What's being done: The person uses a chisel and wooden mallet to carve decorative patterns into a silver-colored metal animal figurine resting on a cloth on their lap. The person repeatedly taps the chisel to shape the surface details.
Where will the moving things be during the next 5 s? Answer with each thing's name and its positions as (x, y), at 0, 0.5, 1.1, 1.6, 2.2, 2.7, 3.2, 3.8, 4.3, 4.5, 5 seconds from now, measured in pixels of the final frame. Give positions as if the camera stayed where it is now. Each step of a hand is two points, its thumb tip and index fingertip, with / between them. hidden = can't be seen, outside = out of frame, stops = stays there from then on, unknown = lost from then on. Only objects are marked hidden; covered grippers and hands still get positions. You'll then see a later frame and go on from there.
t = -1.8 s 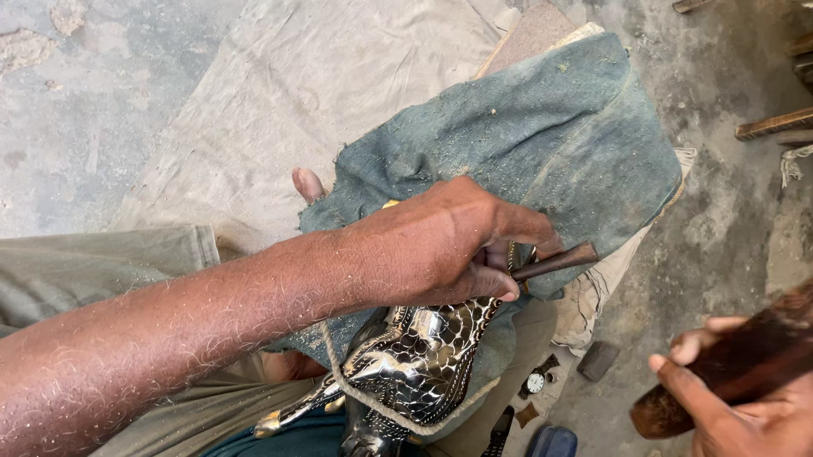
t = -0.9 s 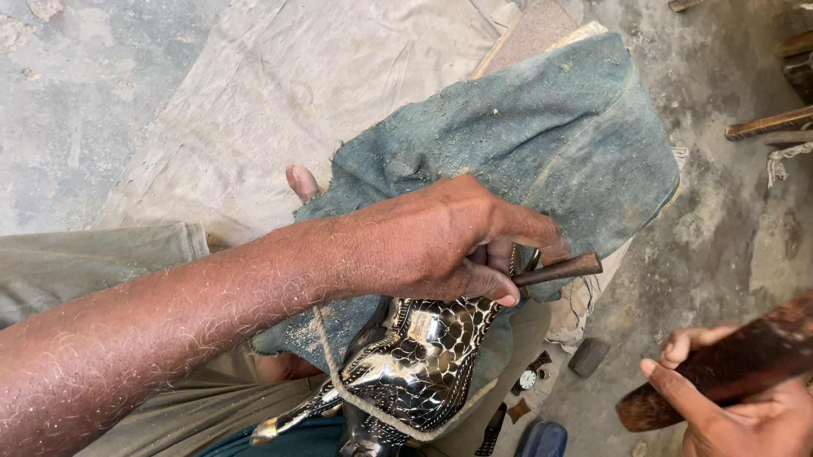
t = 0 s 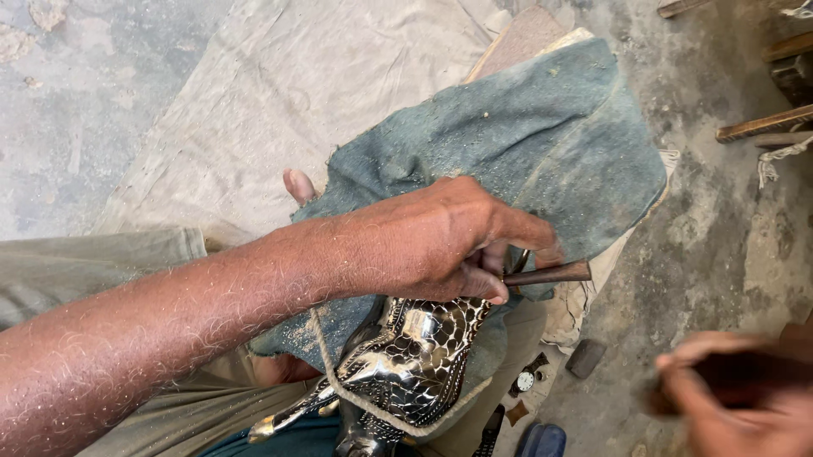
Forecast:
dark metal chisel: (544, 275) (371, 265) (387, 445) (369, 285) (480, 355) (483, 371) (485, 371) (487, 375) (489, 368) (488, 367) (497, 363)
wooden mallet stick: (743, 378) (495, 359) (487, 334) (489, 336) (577, 393) (627, 426) (558, 412) (579, 425) (563, 401) (560, 402) (620, 413)
left hand: (507, 308)/(563, 242) (376, 326)/(385, 265) outside/(396, 447) (367, 346)/(374, 298) (446, 380)/(510, 339) (446, 387)/(515, 358) (448, 386)/(517, 359) (449, 387)/(522, 359) (457, 386)/(520, 353) (459, 382)/(524, 348) (459, 377)/(528, 337)
right hand: (659, 364)/(686, 342) (463, 374)/(476, 357) (459, 349)/(468, 340) (458, 350)/(470, 337) (487, 430)/(522, 394) outside/(582, 443) outside/(559, 452) outside/(571, 450) outside/(572, 454) outside/(575, 452) (566, 455)/(586, 447)

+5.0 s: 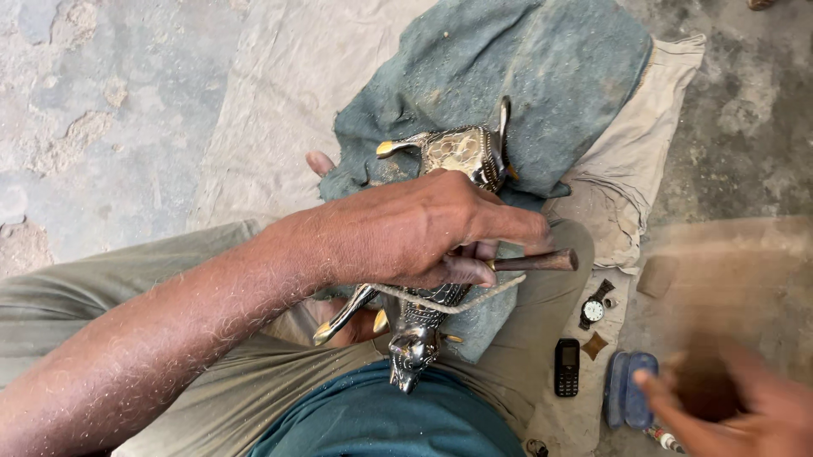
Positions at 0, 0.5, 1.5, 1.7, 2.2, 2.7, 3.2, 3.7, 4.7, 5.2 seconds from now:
dark metal chisel: (528, 263) (531, 257) (534, 258) (467, 247) (341, 227) (306, 243) (352, 204) (404, 20) (391, 220) (387, 231)
wooden mallet stick: (711, 324) (698, 323) (691, 330) (673, 323) hidden hidden hidden hidden hidden hidden
engraved metal animal figurine: (457, 165) (457, 165) (457, 165) (457, 165) (457, 165) (450, 224) (458, 208) (440, 227) (444, 216) (457, 208)
blue-green cloth: (502, 89) (502, 89) (502, 89) (502, 89) (502, 89) (502, 89) (502, 89) (507, 80) (506, 62) (506, 62)
thin beige rope: (438, 307) (438, 307) (438, 307) (438, 307) (438, 307) (438, 307) (438, 307) (438, 307) (438, 307) (425, 281)
left hand: (496, 285)/(552, 231) (498, 282)/(559, 226) (504, 282)/(562, 231) (478, 266)/(503, 214) (340, 247)/(343, 235) (318, 252)/(306, 231) (362, 219)/(365, 203) (419, 5)/(412, 24) (389, 226)/(382, 218) (397, 247)/(396, 233)
right hand: (661, 380)/(683, 368) (662, 388)/(667, 366) (637, 386)/(668, 349) (588, 366)/(613, 327) (497, 344)/(511, 320) (459, 297)/(499, 243) (513, 270)/(538, 222) (503, 187)/(581, 139) (480, 281)/(503, 246) (485, 308)/(504, 263)

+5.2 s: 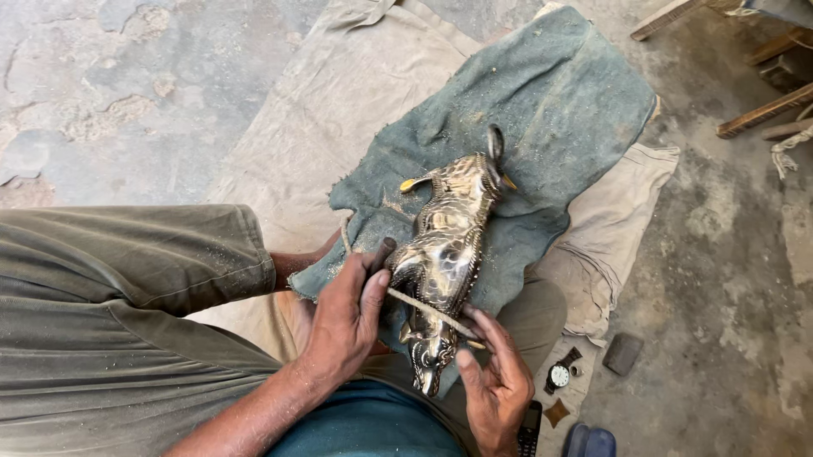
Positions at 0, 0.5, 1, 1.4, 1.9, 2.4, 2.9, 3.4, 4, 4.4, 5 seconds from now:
dark metal chisel: (380, 256) (424, 209) (410, 211) (368, 222) (207, 254) (436, 190) (411, 174) (432, 241) (438, 225) (432, 236) (433, 230)
wooden mallet stick: hidden hidden hidden hidden (562, 344) (625, 333) (605, 307) (508, 317) (565, 302) (571, 341) (592, 271)
engraved metal animal figurine: (447, 251) (468, 221) (458, 220) (454, 216) (454, 216) (454, 216) (444, 210) (458, 235) (478, 233) (472, 224) (462, 216)
thin beige rope: (409, 300) (431, 277) (435, 280) (434, 284) (434, 284) (434, 284) (434, 284) (434, 284) (434, 284) (440, 291) (442, 297)
left hand: (386, 273)/(387, 260) (410, 231)/(394, 229) (410, 234)/(398, 236) (372, 243)/(376, 218) (203, 272)/(205, 250) (436, 236)/(442, 198) (419, 216)/(417, 198) (395, 259)/(406, 235) (429, 247)/(425, 234) (418, 248)/(424, 218) (397, 257)/(405, 230)
right hand: (457, 350)/(482, 311) (404, 325)/(452, 289) (514, 313)/(536, 292) (476, 274)/(487, 253) (576, 323)/(615, 301) (562, 354)/(584, 340) (531, 365)/(547, 324) (451, 377)/(468, 340) (507, 332)/(518, 297) (515, 361)/(530, 335) (537, 305)/(557, 273)

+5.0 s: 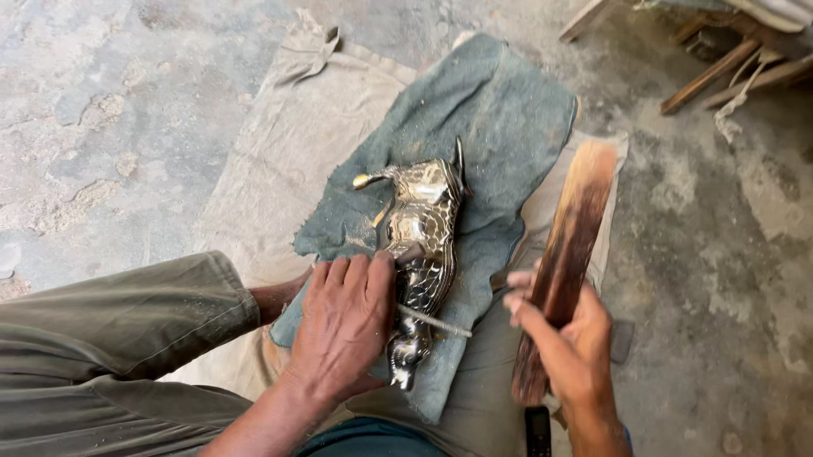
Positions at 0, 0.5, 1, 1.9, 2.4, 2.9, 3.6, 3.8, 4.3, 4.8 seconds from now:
dark metal chisel: (405, 256) (432, 268) (391, 233) (351, 186) (400, 196) (483, 262) (473, 245) (477, 247) (485, 249) (490, 253)
wooden mallet stick: (565, 267) (562, 165) (582, 196) (519, 251) (617, 306) (712, 342) (772, 295) (660, 235) (740, 193) (670, 259)
engraved metal animal figurine: (422, 241) (442, 247) (425, 253) (458, 220) stops
thin beige rope: (429, 320) (429, 320) (429, 320) (395, 267) (450, 222) (397, 221) stops
left hand: (376, 289)/(378, 261) (384, 282)/(404, 258) (385, 249)/(382, 231) (364, 192)/(361, 212) (413, 228)/(411, 204) (470, 288)/(484, 245) (468, 283)/(476, 230) (469, 284)/(478, 230) (473, 286)/(481, 233) (476, 288)/(486, 233)
right hand: (521, 309)/(533, 274) (514, 209)/(532, 170) (528, 227)/(543, 202) (469, 310)/(488, 288) (558, 317)/(577, 302) (639, 388)/(658, 312) (697, 327)/(712, 298) (703, 308)/(710, 273) (707, 299)/(707, 257) (718, 315)/(715, 280)

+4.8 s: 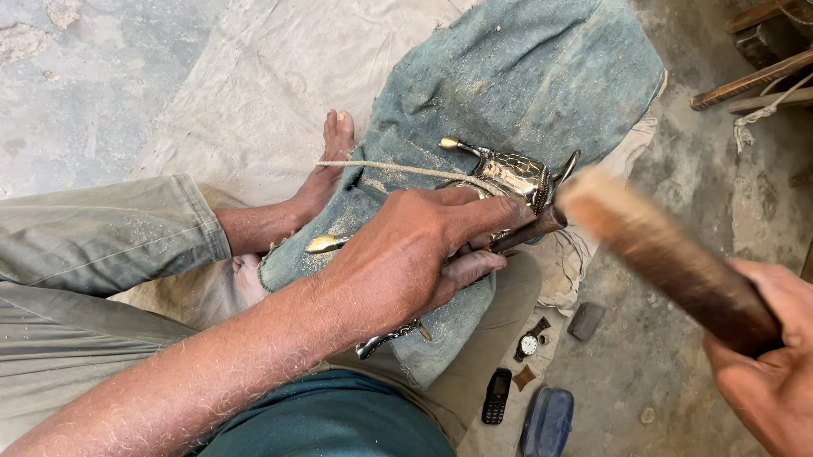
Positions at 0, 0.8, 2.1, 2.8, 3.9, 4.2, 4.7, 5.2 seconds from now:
dark metal chisel: (526, 231) (528, 230) (522, 245) (522, 246) (521, 243) (526, 245) (517, 247) (514, 254)
wooden mallet stick: (668, 260) (669, 254) (772, 257) (721, 246) (767, 275) (691, 263) (770, 253) (678, 277)
left hand: (500, 265)/(526, 208) (507, 265)/(534, 207) (497, 276)/(525, 223) (495, 277)/(523, 224) (495, 277)/(527, 220) (499, 281)/(527, 224) (494, 282)/(523, 223) (493, 286)/(522, 228)
right hand: (694, 321)/(705, 289) (693, 315)/(703, 288) (690, 326)/(706, 310) (697, 327)/(704, 280) (697, 326)/(709, 291) (694, 325)/(706, 299) (699, 330)/(710, 302) (693, 325)/(701, 312)

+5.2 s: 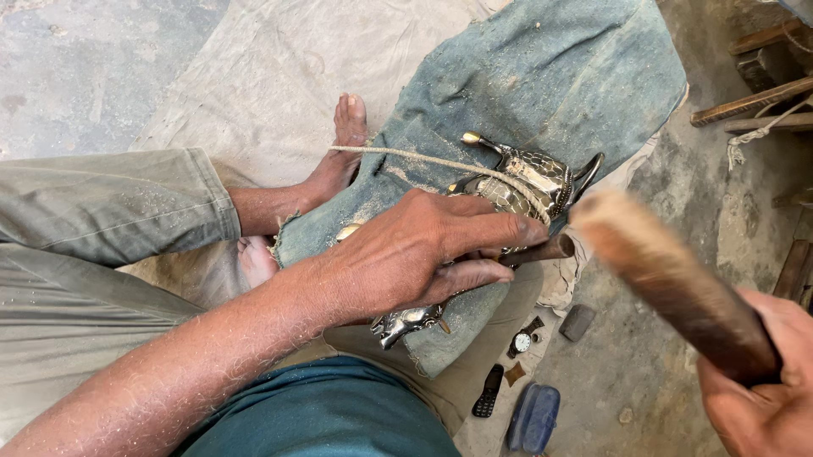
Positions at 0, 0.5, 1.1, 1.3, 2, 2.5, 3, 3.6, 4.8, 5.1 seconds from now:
dark metal chisel: (535, 253) (533, 259) (530, 260) (529, 260) (529, 261) (528, 265) (531, 267) (537, 266) (533, 207) (538, 217)
wooden mallet stick: (676, 286) (774, 285) (761, 279) (730, 288) (762, 304) (658, 303) (768, 330) (770, 328) (713, 330) hidden
left hand: (512, 282)/(544, 228) (510, 286)/(548, 235) (501, 287)/(537, 241) (507, 287)/(542, 239) (508, 288)/(541, 242) (506, 290)/(549, 243) (502, 292)/(540, 246) (510, 291)/(553, 244) (523, 249)/(529, 201) (524, 252)/(546, 194)
right hand: (686, 332)/(695, 320) (688, 346)/(714, 300) (684, 346)/(696, 326) (680, 342)/(696, 310) (683, 340)/(702, 308) (715, 338)/(727, 314) (687, 345)/(712, 312) (683, 342)/(701, 327) (621, 323)/(664, 291) (701, 328)/(732, 342)

